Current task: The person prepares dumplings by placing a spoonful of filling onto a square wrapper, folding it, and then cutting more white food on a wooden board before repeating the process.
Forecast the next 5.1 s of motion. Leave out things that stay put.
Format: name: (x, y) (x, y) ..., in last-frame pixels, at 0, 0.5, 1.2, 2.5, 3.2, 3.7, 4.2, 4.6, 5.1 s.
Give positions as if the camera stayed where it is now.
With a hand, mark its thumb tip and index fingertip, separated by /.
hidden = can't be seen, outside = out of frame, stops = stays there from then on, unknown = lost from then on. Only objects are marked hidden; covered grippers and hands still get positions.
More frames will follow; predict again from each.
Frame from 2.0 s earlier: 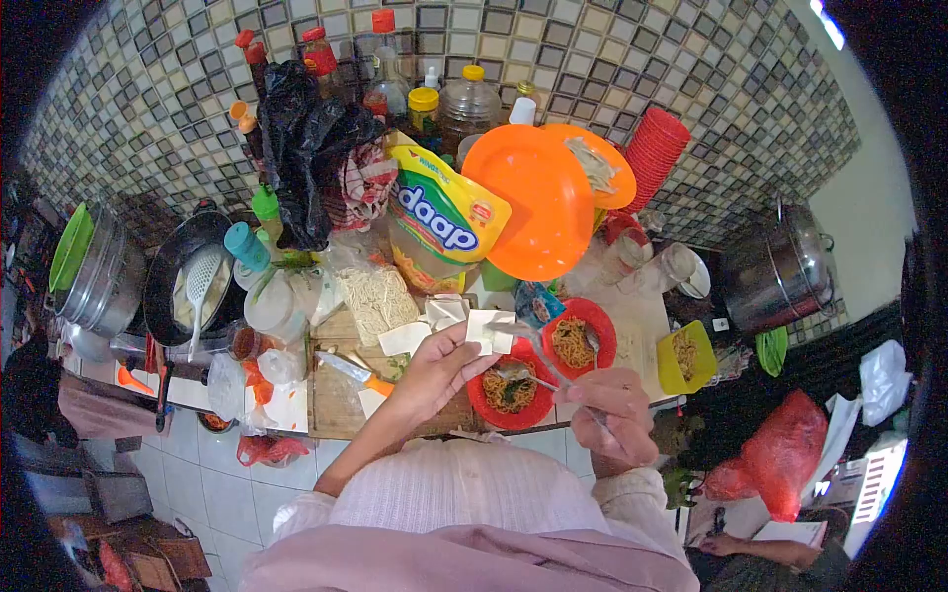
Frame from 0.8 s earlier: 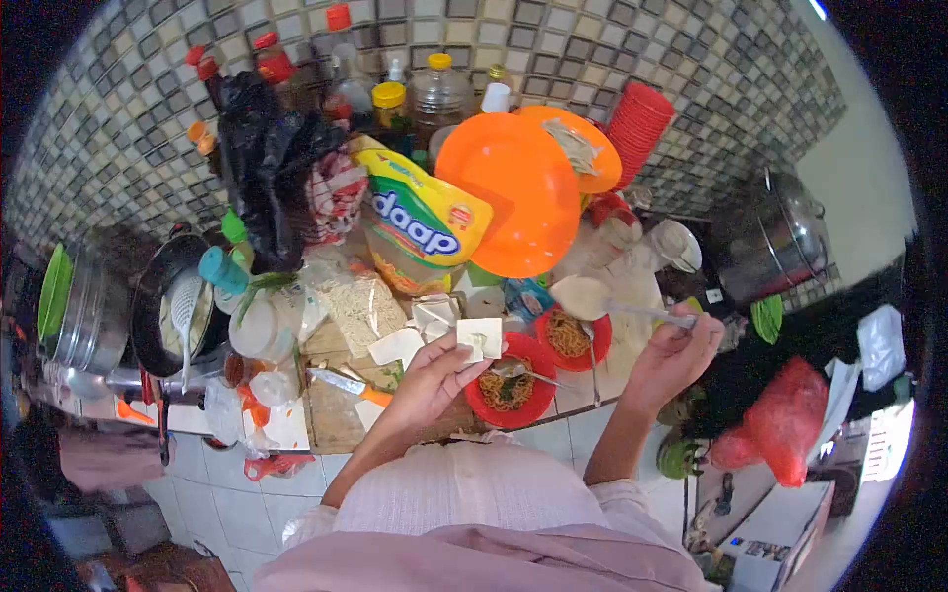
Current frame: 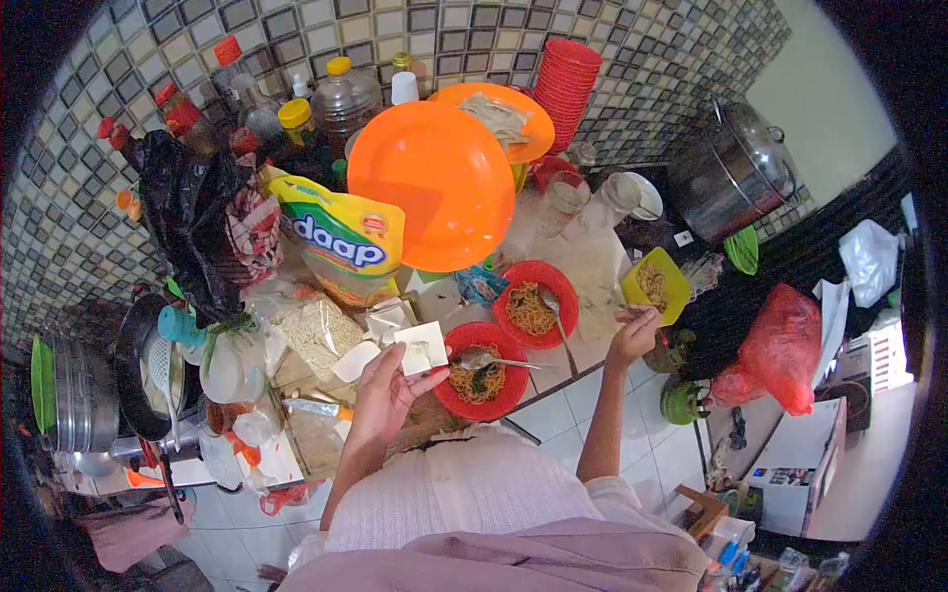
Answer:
square dumpling wrapper: (421, 348) (423, 349) (440, 331) (407, 336) (387, 334) (380, 341) (374, 346) (380, 339) (385, 341)
metal spoon: (615, 309) (604, 299) (538, 305) (652, 308) (617, 348) stops
left hand: (399, 344)/(425, 337) (399, 348)/(420, 340) (426, 347)/(437, 322) (374, 333)/(397, 316) (342, 333)/(372, 300) (347, 362)/(368, 314) (391, 357)/(383, 321) (373, 348)/(382, 321) (382, 351)/(390, 325)
right hand: (649, 311)/(636, 309) (651, 316)/(641, 312) (661, 317)/(635, 305) (695, 328)/(688, 322) (463, 367)/(456, 355) (413, 356)/(408, 348) (399, 347)/(389, 322) (410, 353)/(404, 321) (406, 341)/(412, 318)

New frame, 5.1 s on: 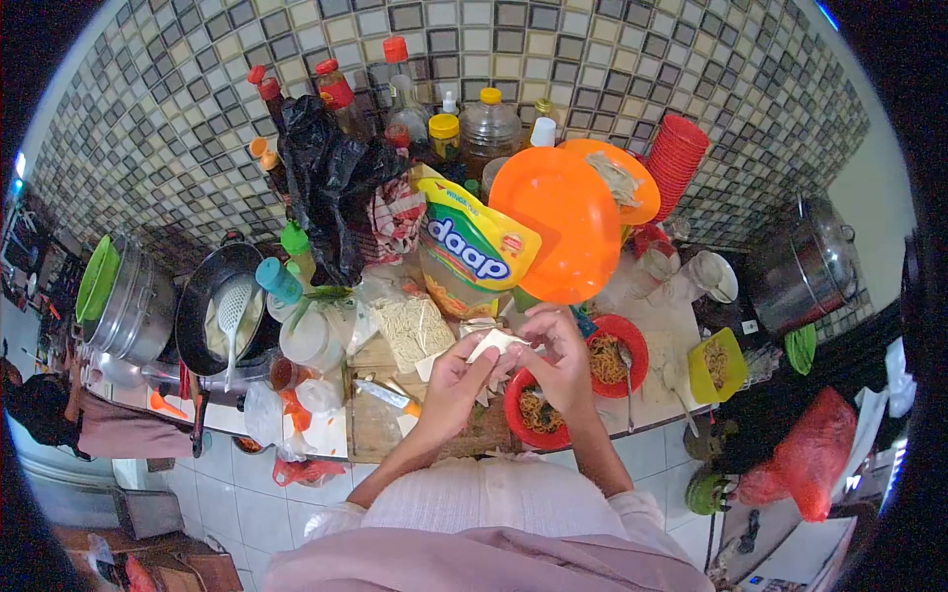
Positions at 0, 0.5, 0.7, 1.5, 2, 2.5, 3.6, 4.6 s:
square dumpling wrapper: (496, 345) (493, 346) (492, 347) (461, 340) hidden hidden hidden hidden
square dumpling wrapper: (407, 425) (407, 425) (407, 425) (407, 425) (407, 425) (407, 425) (414, 436) (450, 428)
left hand: (492, 352)/(502, 333) (495, 353)/(493, 327) (494, 356)/(492, 326) (466, 343)/(467, 340) (467, 337)/(464, 325) (452, 366)/(448, 345) (413, 432)/(400, 422) (415, 408)/(420, 401)
right hand: (515, 349)/(526, 331) (511, 348)/(518, 332) (512, 349)/(517, 340) (522, 335)/(517, 325) (552, 358)/(550, 348) (579, 365)/(579, 354) (678, 407)/(679, 400) (705, 405)/(696, 401)

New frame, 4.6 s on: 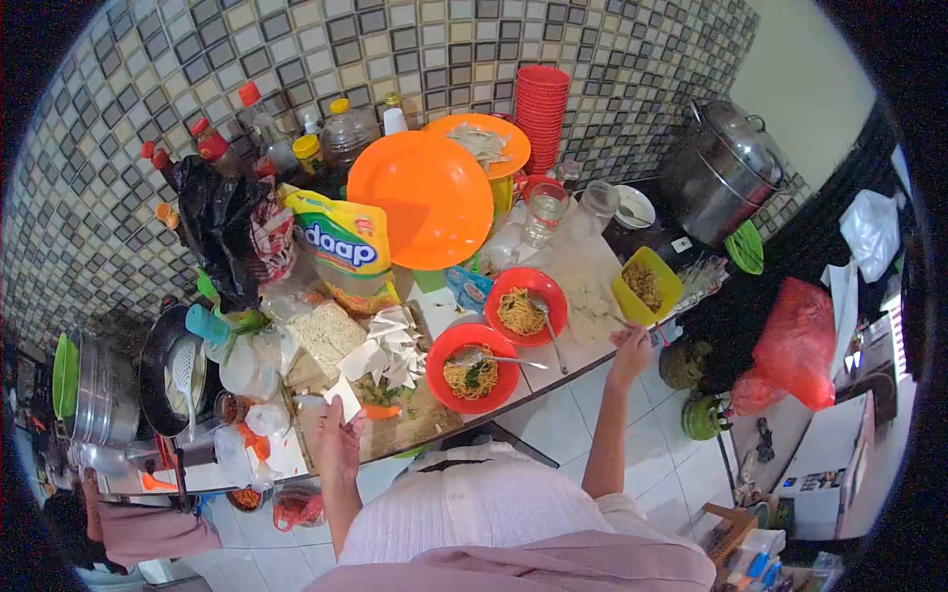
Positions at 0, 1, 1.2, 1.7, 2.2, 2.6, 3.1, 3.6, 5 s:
square dumpling wrapper: (342, 400) (367, 361) (369, 354) (374, 330) (379, 325) (408, 310) (398, 289) (393, 286) (388, 291)
metal spoon: (613, 317) (599, 307) (603, 303) (592, 301) (595, 296) (609, 279) (470, 314) (464, 345) (616, 332)
left hand: (333, 400)/(337, 393) (358, 375)/(365, 364) (364, 370)/(370, 357) (370, 351)/(377, 339) (378, 350)/(387, 338) (409, 336)/(422, 324) (423, 324)/(433, 299) (421, 326)/(431, 302) (393, 303)/(419, 297)
right hand: (641, 326)/(630, 325) (635, 314)/(612, 311) (645, 317)/(620, 311) (624, 307)/(603, 309) (640, 300)/(614, 302) (650, 284)/(630, 286) (544, 342)/(529, 341) (490, 431)/(494, 385) (642, 332)/(635, 336)

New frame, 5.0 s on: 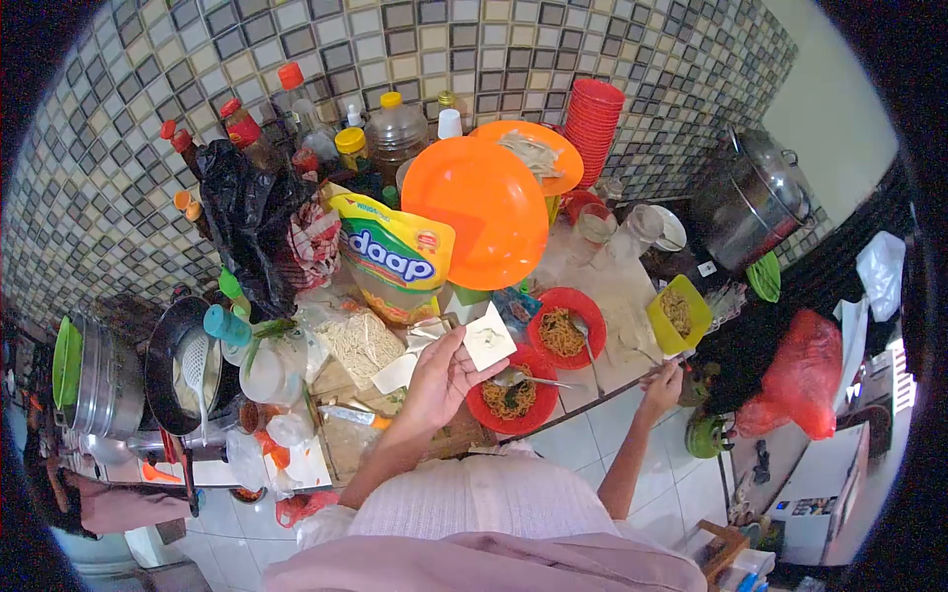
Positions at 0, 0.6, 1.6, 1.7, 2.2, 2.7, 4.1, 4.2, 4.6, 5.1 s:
square dumpling wrapper: (487, 339) (486, 345) (486, 376) (487, 375) (485, 371) (428, 347) (453, 345) (453, 345) (455, 344) (460, 350)
left hand: (455, 329)/(481, 323) (461, 338)/(477, 323) (476, 359)/(482, 329) (474, 360)/(482, 331) (467, 353)/(479, 332) (403, 340)/(419, 326) (464, 360)/(442, 328) (459, 355)/(439, 327) (455, 350)/(442, 328) (461, 354)/(444, 323)
right hand: (675, 361)/(667, 364) (502, 385)/(497, 368) (506, 347)/(502, 351) (505, 345)/(503, 350) (501, 336)/(498, 338) (492, 328)/(495, 326) (481, 350)/(487, 342) (479, 349)/(488, 340) (478, 347)/(482, 345) (480, 347)/(480, 327)

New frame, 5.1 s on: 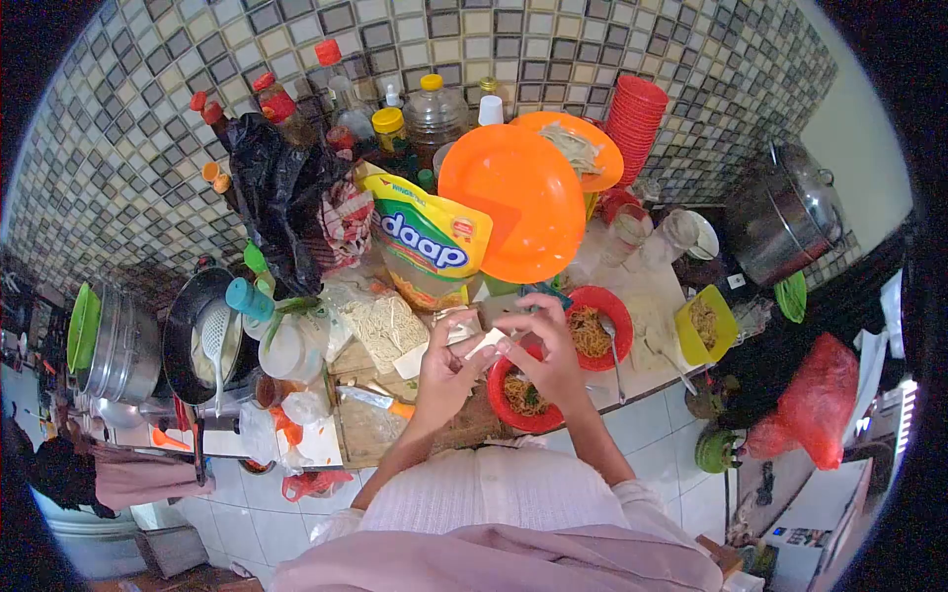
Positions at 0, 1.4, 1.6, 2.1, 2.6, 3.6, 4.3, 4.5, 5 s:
square dumpling wrapper: (487, 343) (437, 335) hidden hidden hidden hidden hidden hidden hidden
rectangular strip of wrapper dough: (410, 361) hidden hidden (427, 353) (396, 380) (375, 418) stops
orange-handled knife: (387, 401) (387, 401) (387, 401) (387, 401) (406, 435) (377, 493) (353, 498) (351, 485) (349, 490)
left hand: (489, 348)/(473, 314) (443, 338)/(438, 336) (438, 337)/(434, 324) (424, 363)/(426, 335) (389, 378)/(386, 374) (354, 443)/(346, 429) (379, 433)/(365, 412) stops
right hand: (508, 342)/(510, 322) (519, 336)/(517, 323) (521, 344)/(519, 333) (532, 346)/(534, 336) (444, 414)/(446, 397) (435, 467)/(439, 449) (414, 462)/(422, 449) stops

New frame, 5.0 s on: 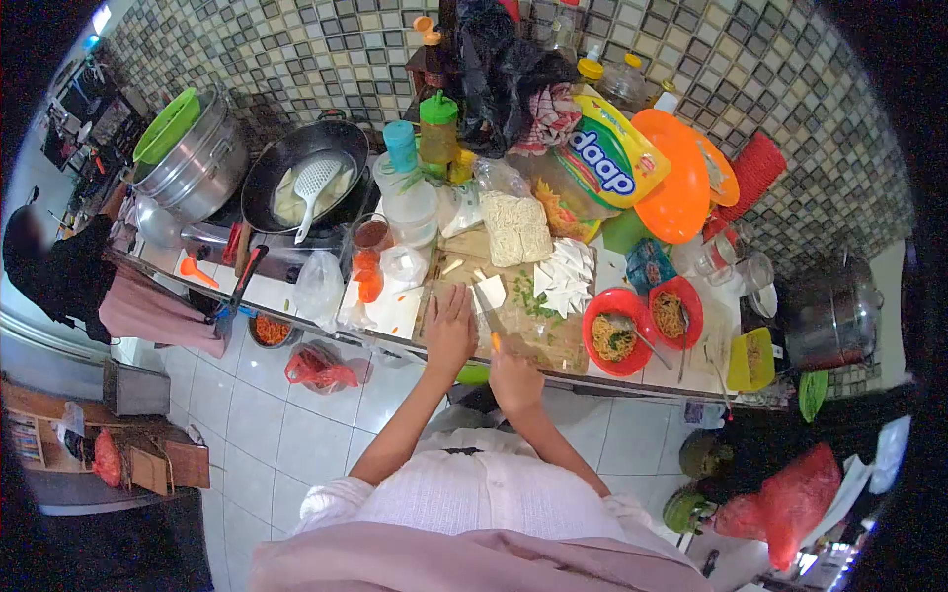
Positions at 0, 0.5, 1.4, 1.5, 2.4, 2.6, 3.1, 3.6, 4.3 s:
orange-handled knife: (490, 321) (502, 354) (504, 345) (504, 343) (508, 335) (505, 332) (503, 333) (497, 331) (539, 335)
right hand: (495, 358)/(505, 345) (508, 394)/(520, 385) (506, 376)/(517, 368) (507, 373)/(519, 367) (520, 365)/(514, 374) (517, 359)/(512, 375) (517, 358)/(508, 376) (508, 361)/(503, 378) (551, 364)/(545, 379)

